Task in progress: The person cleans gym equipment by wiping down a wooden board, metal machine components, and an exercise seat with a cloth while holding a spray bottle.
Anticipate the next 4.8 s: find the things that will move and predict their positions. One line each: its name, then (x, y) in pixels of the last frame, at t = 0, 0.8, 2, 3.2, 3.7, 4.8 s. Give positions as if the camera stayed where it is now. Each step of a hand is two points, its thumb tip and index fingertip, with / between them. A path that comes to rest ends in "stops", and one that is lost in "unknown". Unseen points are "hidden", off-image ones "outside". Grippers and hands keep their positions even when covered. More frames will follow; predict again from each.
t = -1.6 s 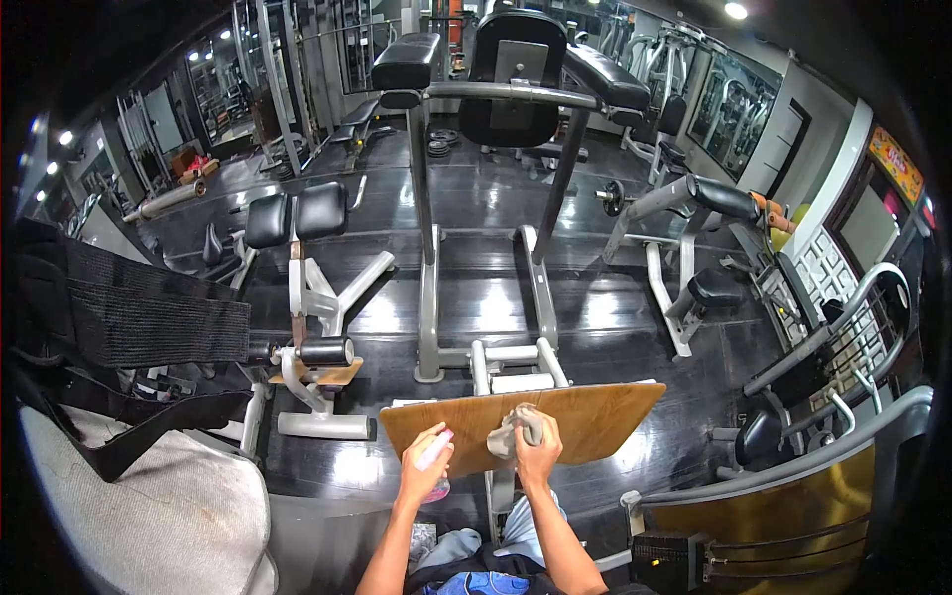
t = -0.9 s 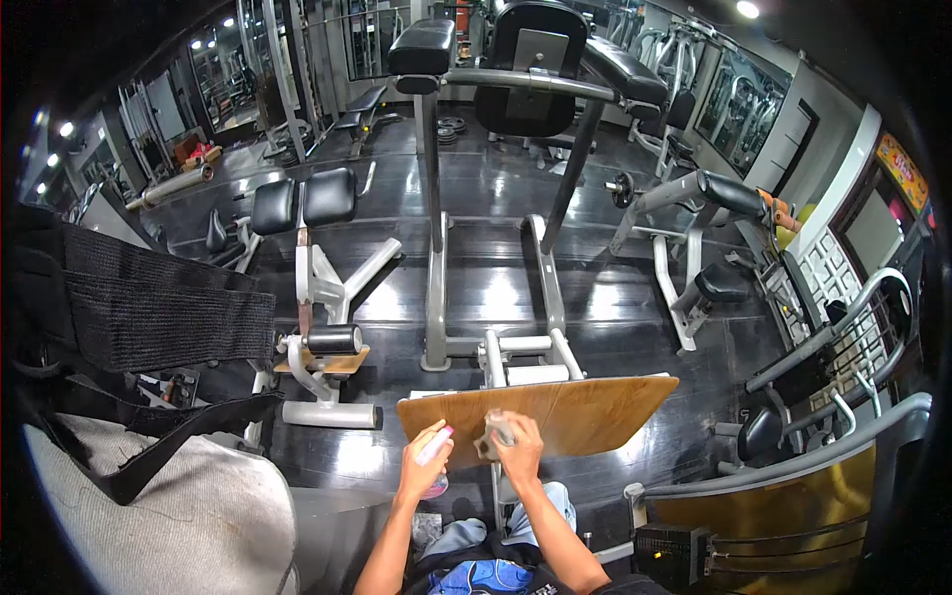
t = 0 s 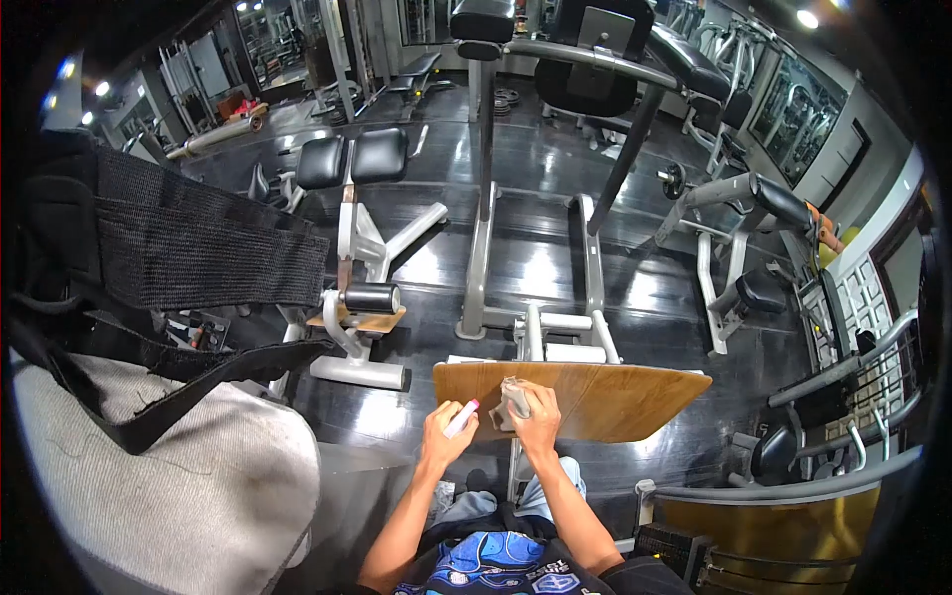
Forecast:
beige cleaning cloth: (512, 400) (495, 405) (443, 409) (438, 422) (461, 417) (494, 421)
clear spray bottle with pink nozzle: (460, 422) (443, 433) (423, 464) (420, 478) (427, 474) (453, 441)
left hand: (474, 415)/(463, 419) (460, 425)/(451, 426) (432, 437)/(431, 440) (427, 455)/(427, 462) (434, 452)/(437, 453) (467, 428)/(459, 433)
right hand: (512, 403)/(515, 387) (494, 410)/(494, 396) (446, 411)/(447, 397) (445, 417)/(459, 412) (471, 412)/(483, 409) (499, 429)/(502, 419)

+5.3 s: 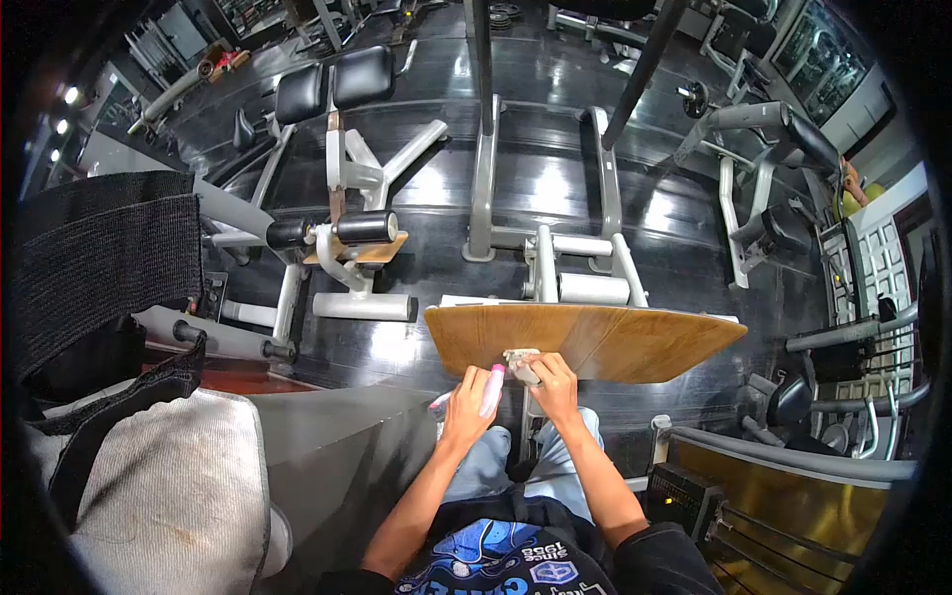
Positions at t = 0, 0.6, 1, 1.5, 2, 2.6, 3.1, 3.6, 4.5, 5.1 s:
beige cleaning cloth: (522, 364) (544, 372) (549, 369) (559, 367) (575, 362) (600, 373) (601, 366) (622, 362) (612, 377) (621, 379)
clear spray bottle with pink nozzle: (483, 394) (503, 398) (513, 399) (530, 398) (537, 394) (547, 395) (547, 394) (550, 405) (535, 407) (544, 401)
left hand: (497, 387)/(492, 378) (514, 392)/(507, 382) (526, 392)/(518, 388) (541, 397)/(535, 391) (551, 391)/(545, 387) (565, 390)/(554, 391) (567, 390)/(556, 387) (575, 393)/(563, 400) (558, 395)/(556, 396) (569, 390)/(563, 394)
right hand: (532, 376)/(532, 366) (547, 383)/(548, 370) (549, 374)/(554, 360) (559, 373)/(567, 359) (575, 370)/(586, 357) (605, 381)/(618, 371) (608, 369)/(620, 364) (634, 360)/(644, 360) (628, 370)/(636, 369) (634, 372)/(636, 369)

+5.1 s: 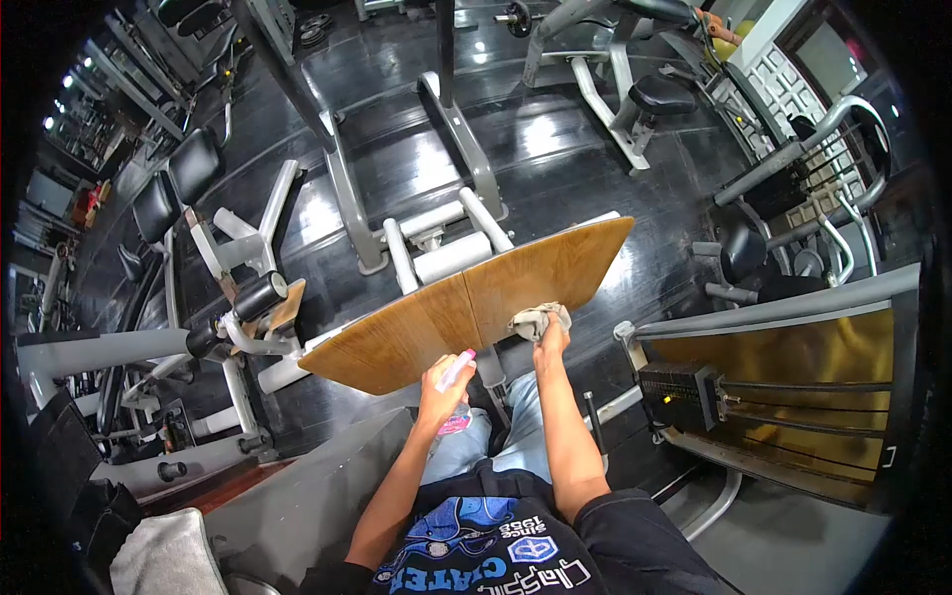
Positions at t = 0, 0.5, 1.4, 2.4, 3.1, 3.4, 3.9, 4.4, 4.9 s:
beige cleaning cloth: (538, 321) (552, 312) (564, 315) (595, 314) (567, 326) (581, 305) (554, 325) (545, 331) (526, 339)
clear spray bottle with pink nozzle: (454, 387) (472, 377) (545, 350) (568, 347) (550, 383) (547, 384) (552, 378) (543, 384) (532, 384)
left hand: (472, 366)/(470, 371) (491, 356)/(490, 359) (559, 327)/(554, 337) (581, 324)/(571, 335) (558, 358)/(555, 367) (556, 362)/(553, 368) (559, 355)/(556, 363) (551, 362)/(547, 368) (541, 362)/(535, 369)
right hand: (548, 309)/(551, 304) (561, 302)/(567, 295) (575, 296)/(587, 295) (603, 299)/(612, 294) (568, 310)/(582, 308) (584, 297)/(597, 289) (566, 310)/(575, 305) (560, 313)/(571, 312) (541, 318)/(546, 320)

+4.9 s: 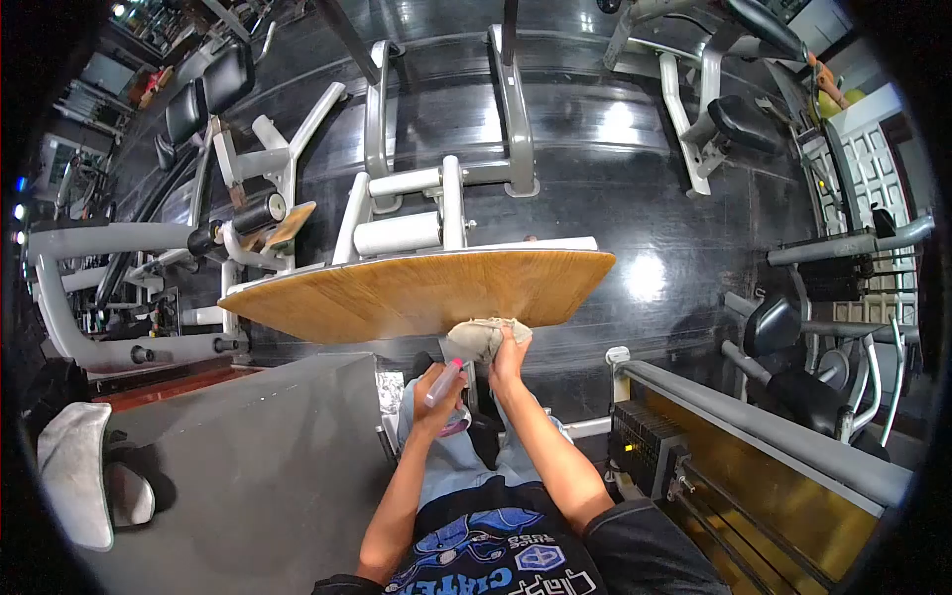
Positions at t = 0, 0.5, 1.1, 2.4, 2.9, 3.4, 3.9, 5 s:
beige cleaning cloth: (482, 338) (466, 344) (453, 346) (452, 343) (429, 341) (397, 343) (370, 344) (374, 351)
clear spray bottle with pink nozzle: (446, 396) (433, 402) (401, 405) (332, 386) (338, 398) (326, 392) (314, 399) (306, 408)
left hand: (465, 376)/(458, 381) (448, 382)/(444, 386) (412, 382)/(410, 389) (348, 369)/(340, 379) (354, 383)/(348, 391) (341, 371)/(339, 380) (322, 376)/(321, 383) (313, 386)/(311, 391)
right hand: (503, 323)/(516, 324) (478, 327)/(470, 324) (471, 329)/(472, 325) (463, 330)/(490, 342) (434, 333)/(460, 337) (403, 336)/(430, 338) (370, 340)/(386, 336) (369, 341)/(394, 340)

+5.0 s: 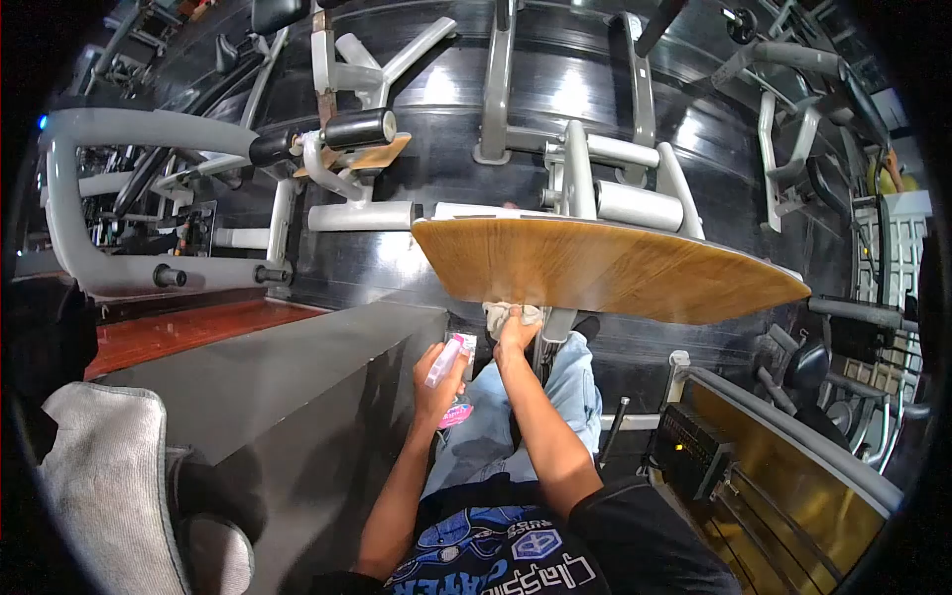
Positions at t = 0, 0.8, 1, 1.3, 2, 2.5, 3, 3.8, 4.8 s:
beige cleaning cloth: (507, 315) (456, 311) (460, 311) (449, 315) (473, 318) (584, 332) (723, 408) (791, 429) (850, 254)
clear spray bottle with pink nozzle: (448, 379) (431, 384) (423, 385) (429, 381) (439, 382) (521, 365) (710, 375) (801, 373) (842, 242)
left hand: (464, 352)/(457, 358) (443, 357)/(440, 362) (434, 358)/(431, 364) (440, 357)/(437, 364) (452, 356)/(448, 361) (558, 351)/(543, 353) (735, 386)/(725, 380) (815, 379)/(807, 376) (849, 237)/(849, 229)
right hand: (508, 303)/(528, 307) (469, 299)/(487, 295) (466, 299)/(482, 297) (454, 301)/(470, 296) (488, 302)/(509, 303) (602, 321)/(599, 310) (728, 415)/(732, 397) (795, 435)/(798, 426) (854, 252)/(844, 235)

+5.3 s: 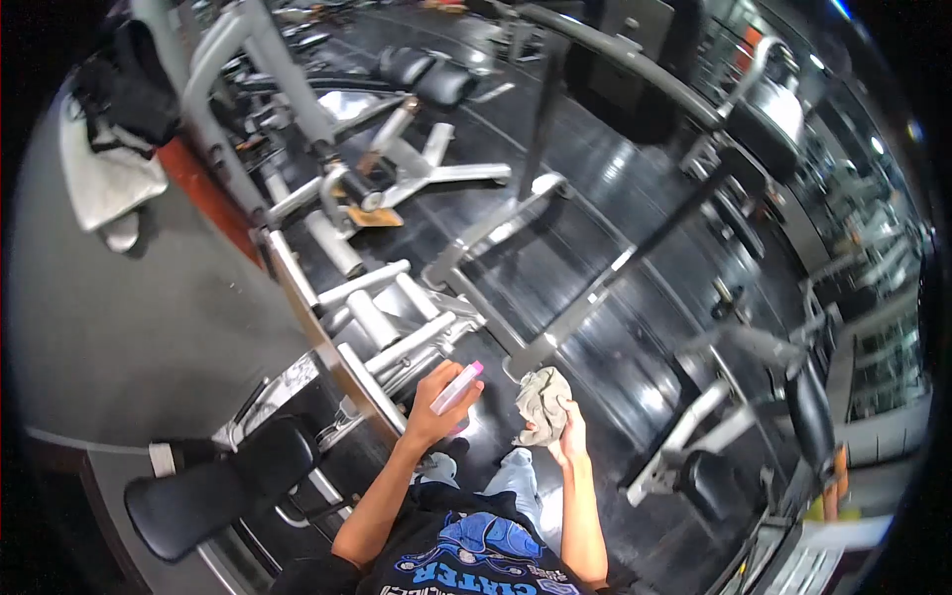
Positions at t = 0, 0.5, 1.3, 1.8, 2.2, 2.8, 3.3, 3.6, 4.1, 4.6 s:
beige cleaning cloth: (543, 405) (556, 355) (470, 271) (395, 251) (377, 244) (329, 256) (300, 264) (322, 295) (310, 274) (293, 250)
clear spray bottle with pink nozzle: (455, 396) (475, 387) (362, 317) (338, 305) (334, 303) (341, 313) (354, 326) stops
left hand: (480, 388)/(468, 391) (475, 361)/(464, 350) (347, 300)/(353, 309) (331, 291)/(336, 304) (327, 289)/(336, 305) (331, 298)/(342, 314) (335, 307)/(343, 313) (335, 308)/(339, 309) (334, 314)/(327, 317) (335, 317)/(325, 318)
right hand: (562, 397)/(539, 384) (572, 340)/(553, 340) (476, 255)/(462, 259) (390, 234)/(380, 245) (375, 230)/(367, 243) (331, 257)/(321, 257) (312, 268)/(295, 270) (333, 300)/(318, 303) (321, 276)/(305, 275) (301, 254)/(288, 249)

